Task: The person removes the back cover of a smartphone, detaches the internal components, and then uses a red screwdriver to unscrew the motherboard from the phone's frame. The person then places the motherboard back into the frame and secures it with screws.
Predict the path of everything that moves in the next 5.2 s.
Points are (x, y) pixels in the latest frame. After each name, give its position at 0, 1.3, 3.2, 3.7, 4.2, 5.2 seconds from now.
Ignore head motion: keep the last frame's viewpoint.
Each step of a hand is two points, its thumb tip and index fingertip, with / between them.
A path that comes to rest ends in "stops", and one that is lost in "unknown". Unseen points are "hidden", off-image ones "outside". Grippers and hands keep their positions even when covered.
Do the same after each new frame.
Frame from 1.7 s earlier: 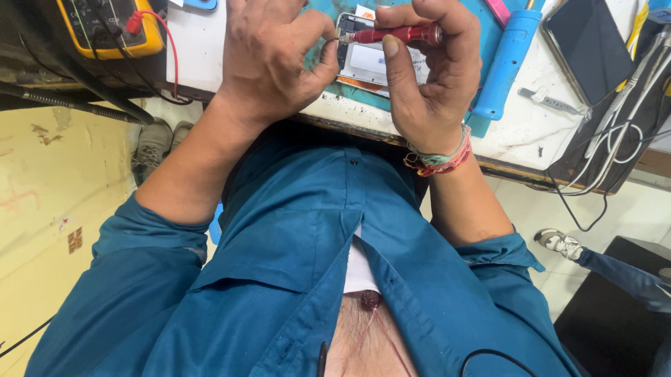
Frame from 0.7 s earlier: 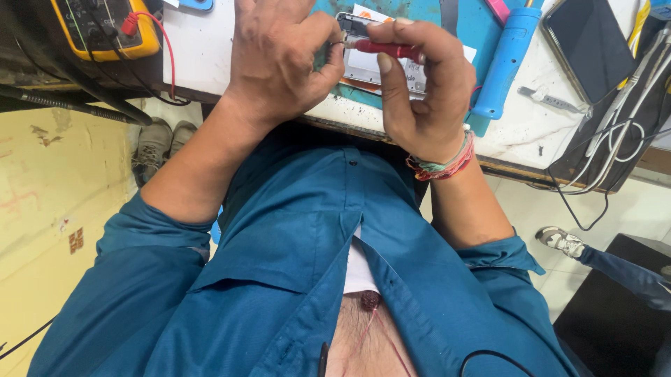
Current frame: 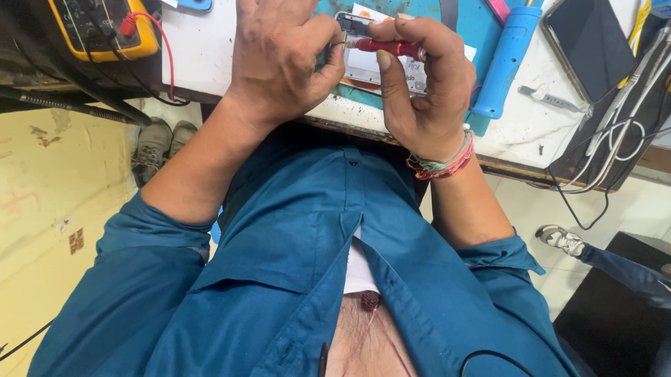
red precision screwdriver: (386, 47) (406, 15) (362, 14) (359, 21) (376, 18) (411, 12)
opened smartphone frame: (386, 57) (394, 59) (403, 73) (397, 77) (395, 64) (395, 64)
left hand: (328, 49)/(322, 49) (361, 94)/outside (358, 95)/(376, 65) (355, 99)/(373, 66) (365, 107)/(368, 76) (341, 33)/(341, 20)
right hand: (384, 49)/(402, 20) (408, 16)/outside (372, 23)/outside (375, 18)/outside outside (436, 2)/outside

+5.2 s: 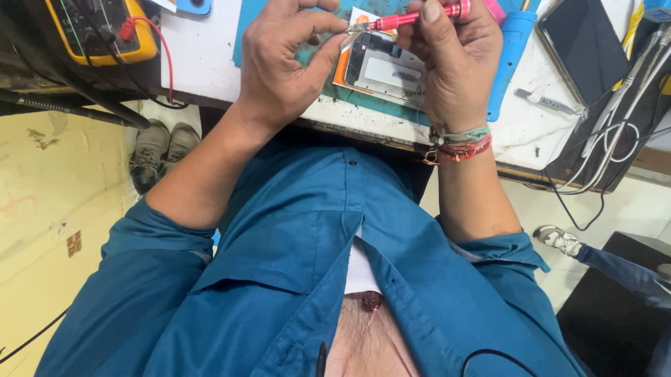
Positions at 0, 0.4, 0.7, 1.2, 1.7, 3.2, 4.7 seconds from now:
red precision screwdriver: (411, 19) (413, 28) (409, 39) (403, 39) (401, 43) (373, 53) hidden
opened smartphone frame: (396, 71) (396, 71) (396, 71) (396, 71) (396, 71) (371, 71) (356, 71)
left hand: (342, 39)/(342, 26) (345, 48)/(342, 38) (345, 50)/(343, 42) (343, 52)/(345, 39) (346, 52)/(344, 42) (368, 97)/(352, 13) (368, 94)/(362, 5)
right hand: (435, 9)/(424, 7) (430, 24)/(428, 15) (411, 35)/(424, 22) (405, 40)/(435, 17) (401, 45)/(427, 21) (367, 59)/(381, 39) (362, 56)/(368, 33)

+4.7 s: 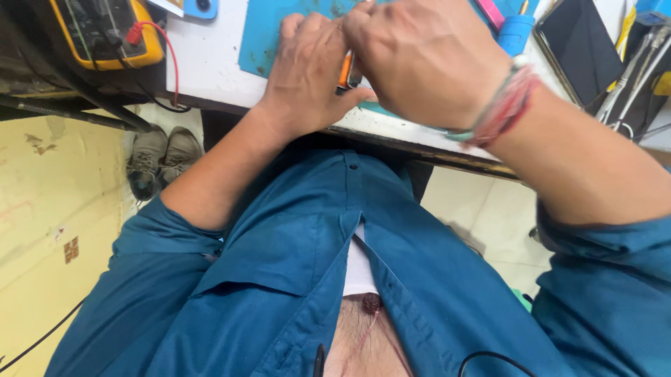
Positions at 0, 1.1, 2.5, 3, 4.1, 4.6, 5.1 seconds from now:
red precision screwdriver: hidden outside (462, 90) (467, 91) (452, 100) (447, 103) (446, 101)
opened smartphone frame: (359, 71) (386, 81) (404, 66) stops
left hand: (370, 94)/(365, 6) (371, 94)/(358, 19) (396, 93)/(397, 81) (399, 93)/(399, 84) (394, 108)/(393, 87) stops
right hand: (365, 57)/(370, 33) (311, 7)/(307, 9) (472, 97)/(507, 88) (471, 96)/(506, 81) (444, 98)/(452, 85) (447, 104)/(476, 107) (448, 115)/(477, 117)

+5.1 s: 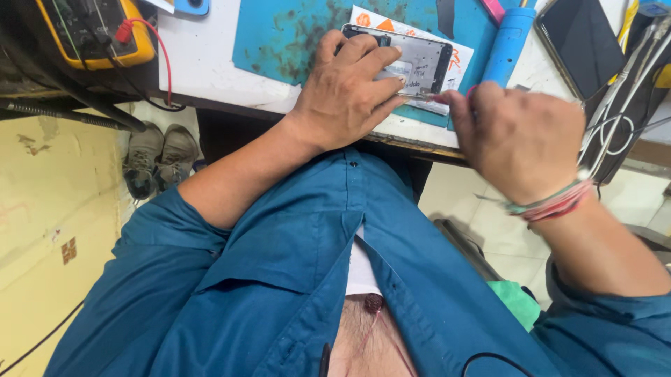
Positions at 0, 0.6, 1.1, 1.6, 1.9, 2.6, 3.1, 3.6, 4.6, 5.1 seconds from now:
red precision screwdriver: (445, 97) (443, 100) (445, 95) (447, 89) (445, 94) (452, 31) outside (462, 75) (456, 79) (458, 54)
left hand: (394, 102)/(393, 85) (397, 100)/(397, 83) (397, 98)/(398, 83) (397, 97)/(397, 80) (398, 97)/(400, 80) (398, 92)/(395, 78) (395, 84)/(385, 69) (399, 81)/(395, 68) (397, 83)/(396, 73) (404, 98)/(383, 0)
right hand: (446, 112)/(476, 114) (444, 106)/(480, 116) (438, 108)/(464, 106) (450, 106)/(472, 101) (437, 108)/(468, 115) unknown

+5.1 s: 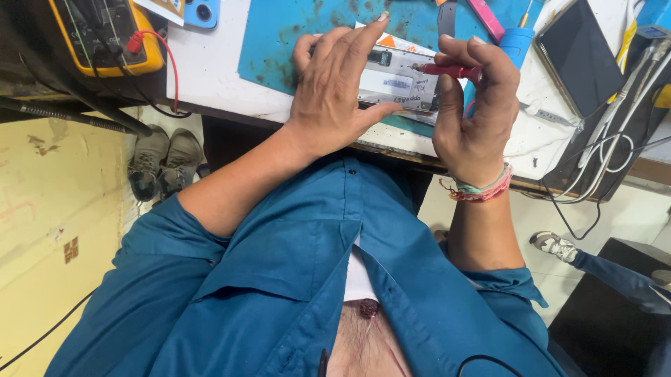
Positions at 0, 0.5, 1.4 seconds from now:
red precision screwdriver: (451, 71) (437, 61) (430, 60)
right hand: (444, 73)/(474, 47) (428, 62)/(438, 52) (430, 64)/(464, 58)

